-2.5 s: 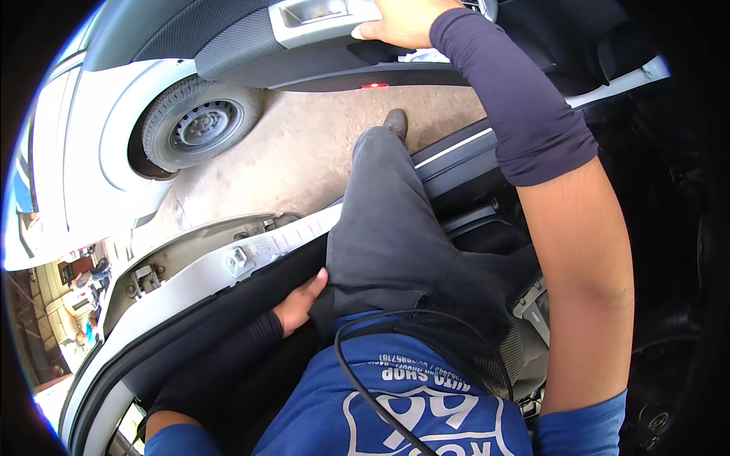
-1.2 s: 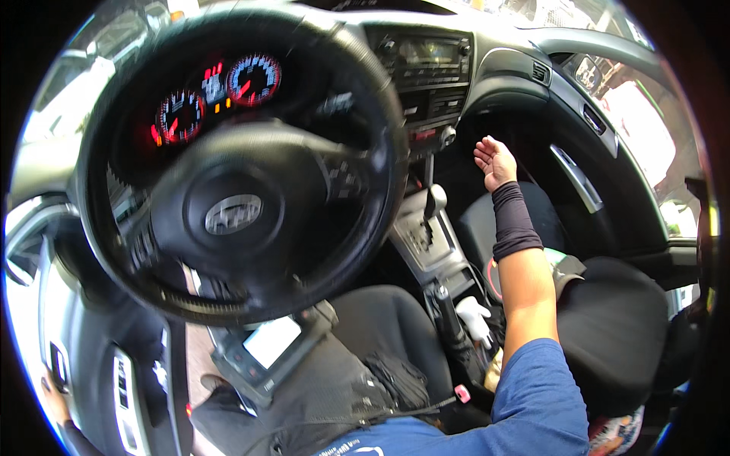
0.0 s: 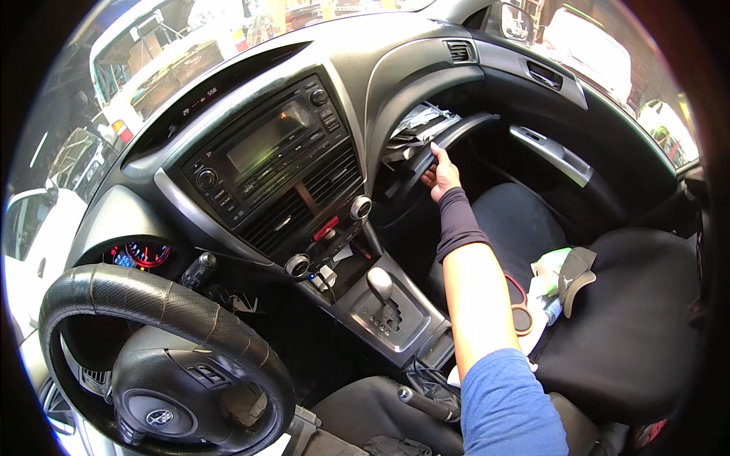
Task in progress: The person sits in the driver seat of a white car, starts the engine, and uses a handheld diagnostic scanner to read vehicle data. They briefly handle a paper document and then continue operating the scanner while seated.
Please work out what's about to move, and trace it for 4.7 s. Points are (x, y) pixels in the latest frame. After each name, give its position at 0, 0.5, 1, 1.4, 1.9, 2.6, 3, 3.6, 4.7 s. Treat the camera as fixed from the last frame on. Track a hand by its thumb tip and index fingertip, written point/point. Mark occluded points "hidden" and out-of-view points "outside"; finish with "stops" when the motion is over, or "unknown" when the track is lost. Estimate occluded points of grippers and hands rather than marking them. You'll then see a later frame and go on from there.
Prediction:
paper document in plastic sleeve: (420, 122) (420, 122) (419, 123) (425, 121) (496, 260) outside outside outside outside
left hand: (120, 421)/(111, 408) (116, 411)/(108, 399) (106, 434)/(100, 426) outside/(104, 454) outside outside outside outside outside
right hand: (433, 144)/(428, 153) (429, 160)/(442, 145) (382, 135)/(378, 128) (416, 129)/(419, 128) (445, 317)/(425, 296) outside/(224, 428) outside/(216, 445) outside outside/(183, 437)

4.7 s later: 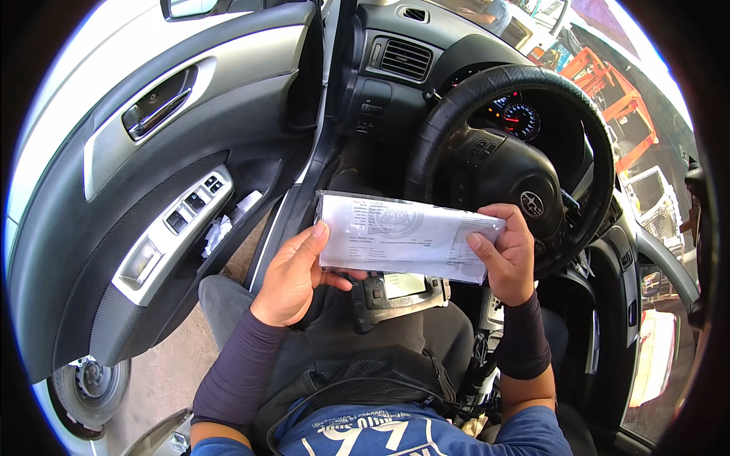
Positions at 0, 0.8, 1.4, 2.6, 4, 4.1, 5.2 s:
black handheld diagnostic scanner: (401, 292) (376, 281) (378, 287) (337, 273) (312, 240) stops
paper document in plastic sleeve: (408, 237) (607, 305) (580, 259) hidden hidden hidden hidden
left hand: (317, 221)/(352, 228) (329, 244)/(327, 230) (331, 267)/(328, 255) (265, 242)/(276, 229) (245, 233)/(243, 213) stops
right hand: (471, 236)/(480, 213) (597, 328)/(599, 326) (579, 278)/(576, 286) (480, 305)/(467, 280) (343, 229)/(357, 189) (343, 229)/(356, 189) (345, 224)/(355, 189)

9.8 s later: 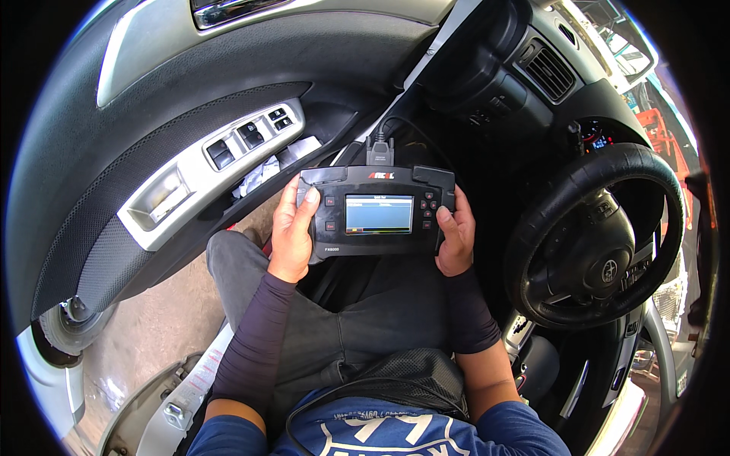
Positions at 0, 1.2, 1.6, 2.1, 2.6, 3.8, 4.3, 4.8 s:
left hand: (313, 191)/(315, 168) (313, 191)/(315, 168) (306, 193)/(306, 174) (292, 192)/(292, 176) (292, 192)/(290, 175) (315, 193)/(315, 170) stops

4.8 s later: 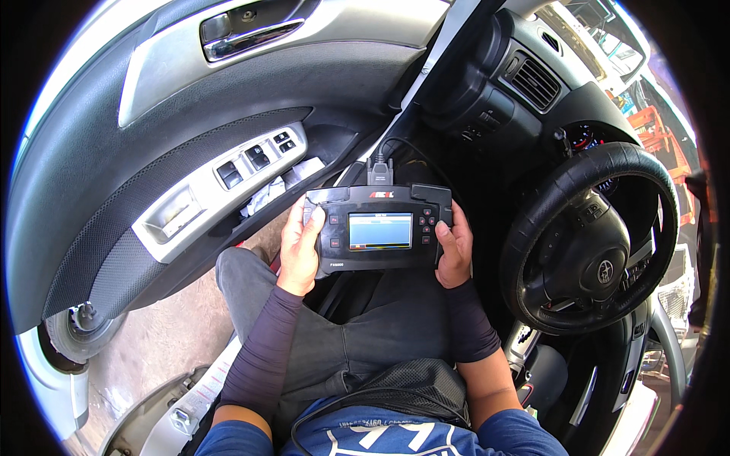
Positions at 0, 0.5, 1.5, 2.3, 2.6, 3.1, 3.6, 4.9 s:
left hand: (318, 211)/(318, 190) (319, 211)/(317, 189) (322, 217)/(320, 190) (314, 221)/(320, 211) (318, 222)/(321, 215) (316, 219)/(321, 213) (291, 218)/(301, 220) (286, 212)/(316, 222)
right hand: (442, 223)/(439, 194) (441, 224)/(438, 195) (441, 224)/(442, 195) (434, 235)/(451, 200) (432, 237)/(449, 200) (436, 230)/(447, 199) (418, 230)/(437, 197) (395, 255)/(410, 219)

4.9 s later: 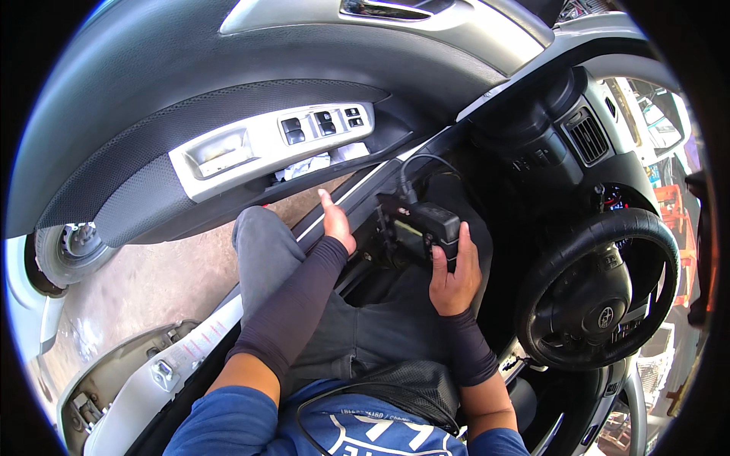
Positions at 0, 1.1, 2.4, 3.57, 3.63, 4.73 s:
left hand: (323, 186)/(345, 205) (376, 218)/(382, 207) (381, 209)/(385, 210) (367, 208)/(368, 202) (361, 205)/(362, 200) (379, 211)/(375, 208)
right hand: (427, 255)/(453, 225) (468, 247)/(485, 224) unknown

